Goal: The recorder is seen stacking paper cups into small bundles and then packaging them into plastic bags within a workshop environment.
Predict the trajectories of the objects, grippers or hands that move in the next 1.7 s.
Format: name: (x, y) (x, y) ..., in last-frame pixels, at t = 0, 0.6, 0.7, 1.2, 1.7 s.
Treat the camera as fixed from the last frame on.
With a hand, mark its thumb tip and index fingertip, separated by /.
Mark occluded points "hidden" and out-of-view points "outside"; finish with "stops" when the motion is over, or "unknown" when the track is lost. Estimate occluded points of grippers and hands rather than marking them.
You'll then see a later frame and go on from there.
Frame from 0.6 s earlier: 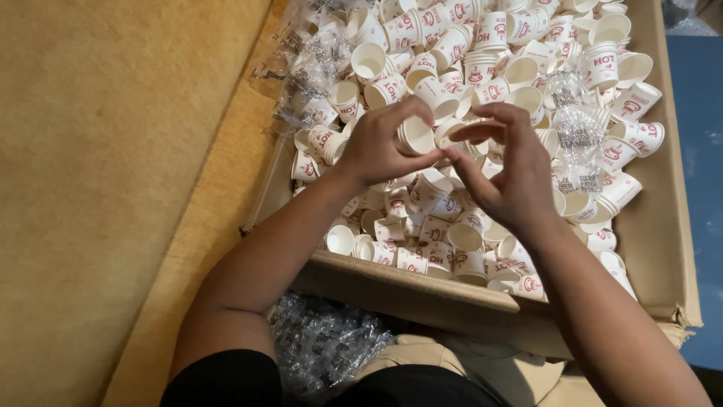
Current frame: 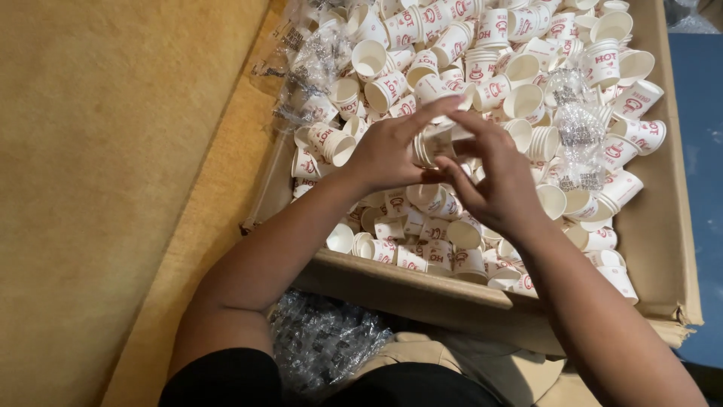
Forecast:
stack of white paper cups: (429, 146) (405, 123) (411, 131) (409, 121) (431, 153)
white paper cup with red print: hidden hidden hidden (482, 178) (444, 152)
left hand: (460, 177)/(463, 111) (438, 145)/(424, 106) (439, 160)/(437, 107) (438, 157)/(440, 102) (461, 191)/(475, 112)
right hand: (438, 162)/(454, 110) (443, 187)/(451, 161) (447, 179)/(468, 140) (446, 190)/(454, 150) (452, 165)/(454, 148)

